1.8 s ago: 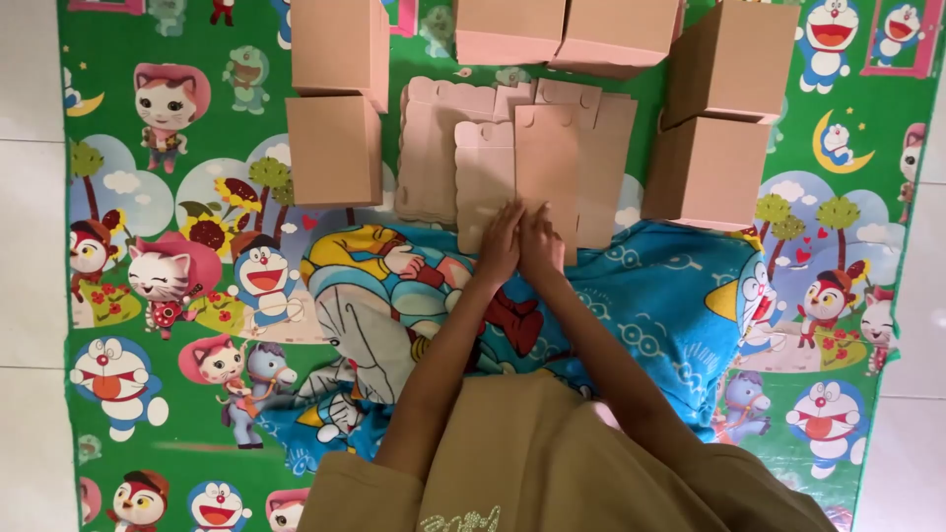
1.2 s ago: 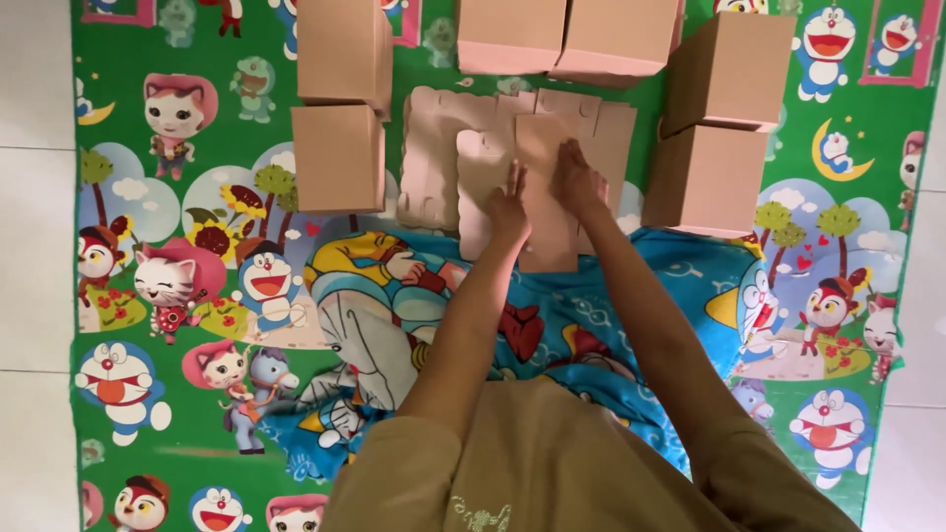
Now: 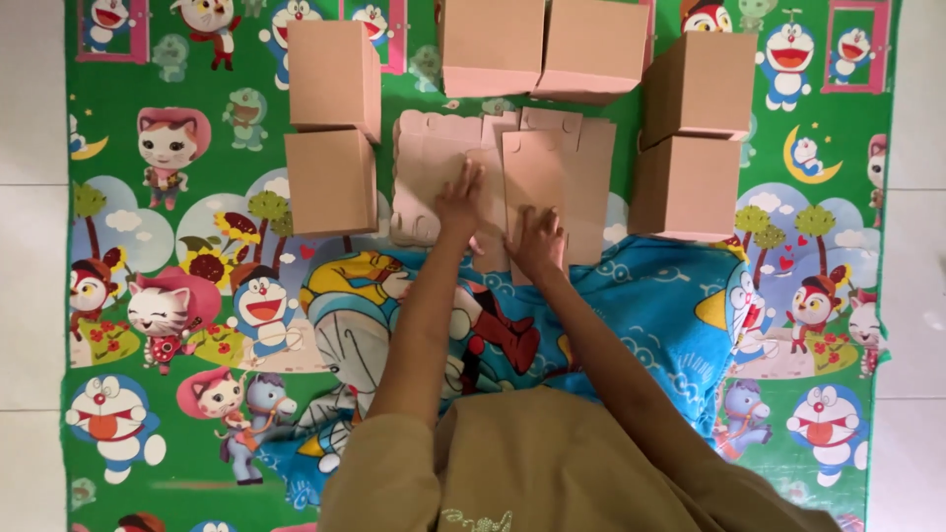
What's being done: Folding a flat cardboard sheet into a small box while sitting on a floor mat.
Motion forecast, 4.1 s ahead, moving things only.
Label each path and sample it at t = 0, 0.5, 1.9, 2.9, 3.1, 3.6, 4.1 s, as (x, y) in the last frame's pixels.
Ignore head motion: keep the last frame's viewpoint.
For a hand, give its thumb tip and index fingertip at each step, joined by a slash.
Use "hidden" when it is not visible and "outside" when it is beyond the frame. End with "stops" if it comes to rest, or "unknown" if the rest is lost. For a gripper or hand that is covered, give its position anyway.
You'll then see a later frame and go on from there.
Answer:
left hand: (464, 192)/(469, 172) (487, 268)/(494, 238) (518, 267)/(516, 216) (518, 240)/(497, 202) (503, 273)/(476, 243) (515, 283)/(499, 234) (509, 262)/(498, 230)
right hand: (498, 232)/(529, 207) (501, 234)/(527, 210) (526, 253)/(528, 228) (525, 265)/(516, 231) (519, 267)/(512, 231) (531, 289)/(531, 248) (532, 296)/(541, 256)

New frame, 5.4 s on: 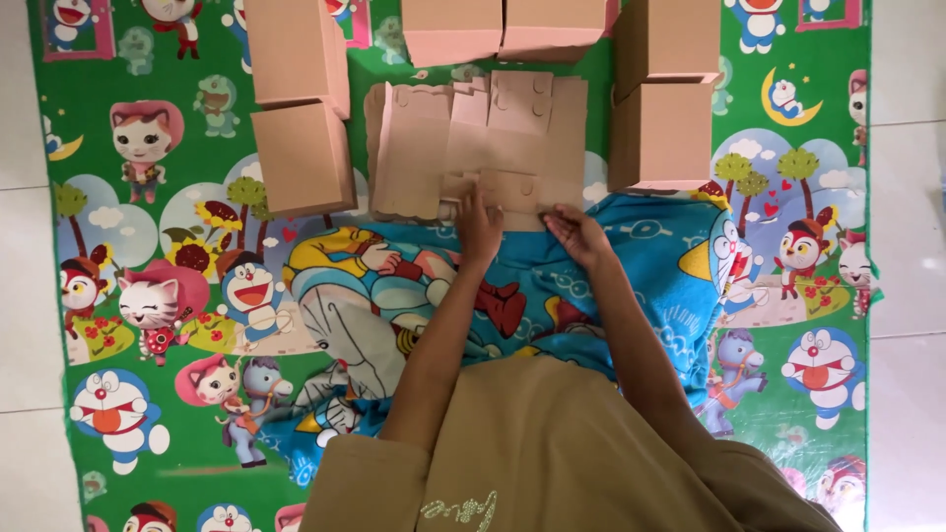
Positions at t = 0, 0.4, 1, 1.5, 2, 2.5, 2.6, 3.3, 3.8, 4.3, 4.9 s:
scalloped brown cardboard box blank: (476, 151) (488, 147) (493, 149) (488, 144) (497, 145) stops
left hand: (497, 208)/(478, 181) (524, 228)/(511, 187) (513, 242)/(505, 196) (510, 243)/(489, 193) (506, 251)/(482, 196) (479, 229)/(478, 188) (444, 199)/(452, 173) (437, 176)/(435, 173) (433, 187)/(425, 175) (436, 185)/(419, 162) (432, 182)/(423, 162)
right hand: (570, 213)/(559, 205) (531, 222)/(529, 190) (521, 231)/(508, 194) (515, 226)/(494, 200) (545, 237)/(530, 198) stops

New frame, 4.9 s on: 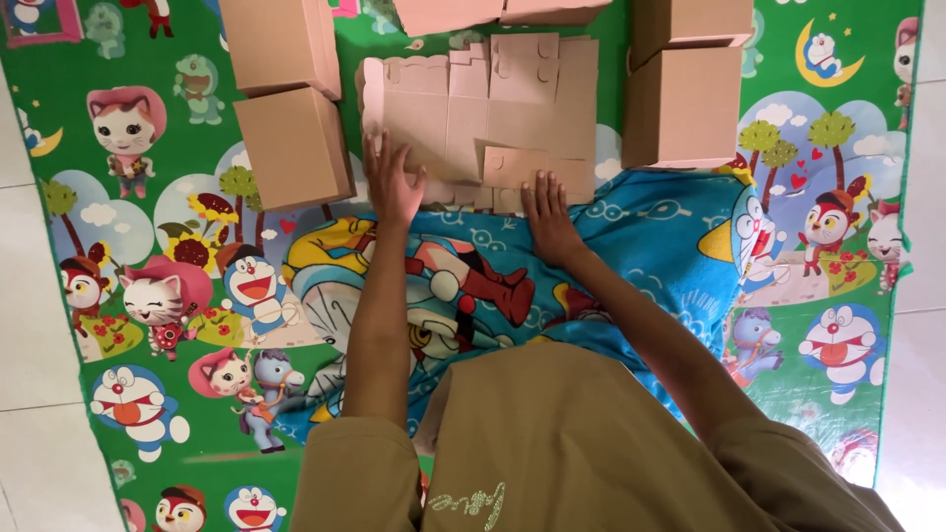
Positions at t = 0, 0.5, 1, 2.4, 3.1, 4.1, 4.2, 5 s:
scalloped brown cardboard box blank: (485, 121) (481, 118) (478, 112) (476, 143) (485, 130) (478, 136) (479, 135) (484, 145)
left hand: (420, 168)/(408, 148) (429, 168)/(406, 138) (460, 170)/(410, 122) (522, 125)/(533, 80) (541, 137)/(532, 136) (506, 141)/(514, 118) (500, 145)/(512, 117) (493, 127)/(474, 90)
right hand: (542, 222)/(518, 181) (519, 195)/(472, 180) (503, 196)/(473, 172) (569, 156)/(570, 90) (586, 138)/(584, 65) (576, 179)/(547, 112) (568, 170)/(537, 114) (553, 166)/(519, 122)

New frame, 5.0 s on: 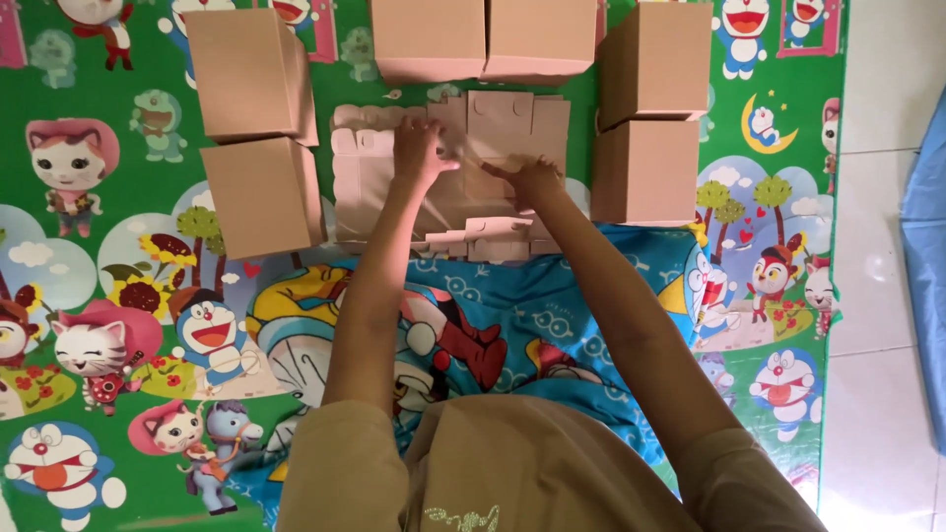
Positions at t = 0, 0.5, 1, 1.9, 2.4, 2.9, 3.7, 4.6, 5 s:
scalloped brown cardboard box blank: (451, 185) (452, 179) (450, 187) (450, 195) (450, 191) (449, 194) (451, 197) stops
left hand: (460, 167)/(441, 131) (458, 215)/(453, 159) (463, 216)/(463, 168) (394, 176)/(374, 134) (384, 169)/(358, 129) (366, 171)/(368, 154) (435, 211)/(413, 163) (415, 184)/(363, 166) (434, 151)/(399, 140)
right hand: (519, 208)/(486, 164) (510, 211)/(479, 156) (504, 213)/(466, 166) (507, 221)/(458, 165) (507, 220)/(459, 162) (507, 220)/(459, 159) (503, 221)/(458, 161) (482, 218)/(451, 170) (500, 193)/(534, 149)

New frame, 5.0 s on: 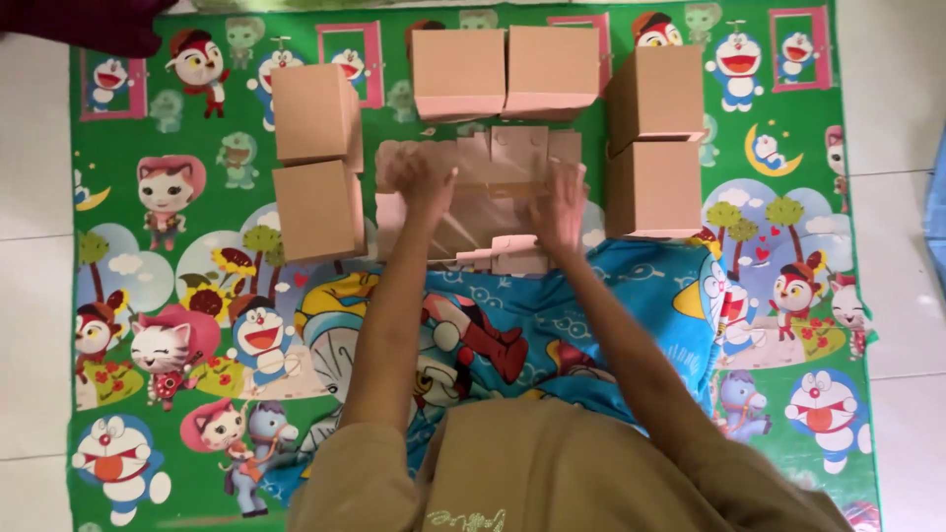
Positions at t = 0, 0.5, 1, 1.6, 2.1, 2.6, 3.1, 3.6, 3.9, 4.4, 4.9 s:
scalloped brown cardboard box blank: (476, 216) (473, 215) (493, 187) (480, 219) (481, 236) (497, 206) (498, 191) (498, 156) (467, 145) (443, 173) (463, 185)
left hand: (461, 170)/(430, 163) (577, 256)/(576, 233) (585, 199)/(591, 192) (544, 260)/(537, 253) (543, 272)/(529, 253) (549, 270)/(537, 249) (493, 214)/(477, 217) (584, 201)/(584, 184) (524, 237)/(530, 236) (515, 225)/(517, 222) (532, 253)/(522, 251)
right hand: (521, 204)/(550, 162) (558, 223)/(603, 221) (548, 232)/(565, 232) (559, 246)/(563, 239) (549, 256)/(549, 257) (539, 260)/(549, 253) (527, 271)/(569, 220) (538, 239)/(559, 207) (557, 240)/(554, 230) (528, 178)/(539, 170) (537, 237)/(539, 235)

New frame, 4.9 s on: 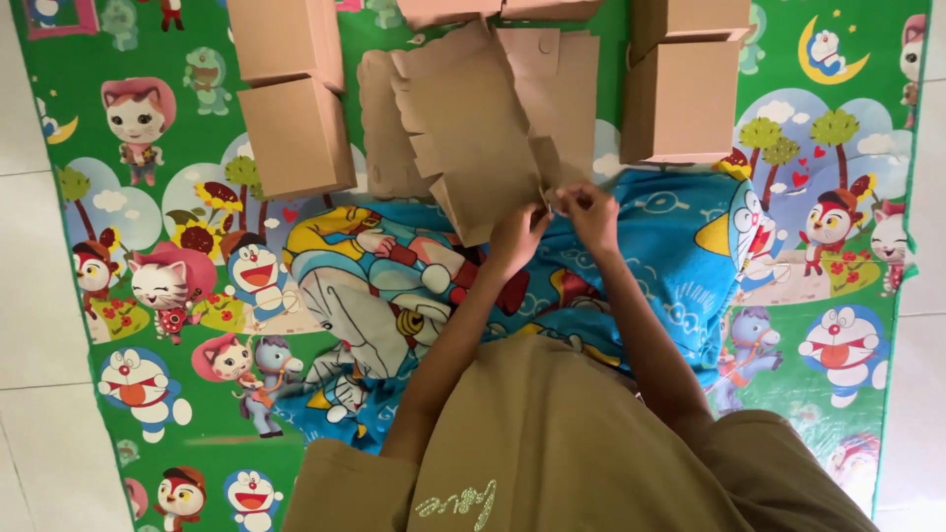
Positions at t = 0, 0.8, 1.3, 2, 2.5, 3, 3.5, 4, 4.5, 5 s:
scalloped brown cardboard box blank: (476, 136) (497, 131) (501, 130) (501, 129) (500, 129) (500, 131) (507, 125) (520, 130) (519, 130) (517, 117)
left hand: (550, 215)/(540, 210) (547, 231)/(533, 216) (548, 228)/(536, 213) (549, 226)/(534, 216) (550, 227)/(538, 207) (548, 222)/(537, 201) (552, 227)/(546, 203) (593, 251)/(580, 204) (531, 371)/(545, 327) (585, 128)/(587, 121)
right hand: (557, 195)/(560, 192) (546, 223)/(548, 222) (546, 217)/(543, 219) (551, 218)/(550, 217) (549, 221)/(549, 221) (555, 218)/(558, 220) (549, 229)/(550, 225) (539, 227)/(546, 217) (538, 215)/(551, 194) (552, 189)/(552, 184)

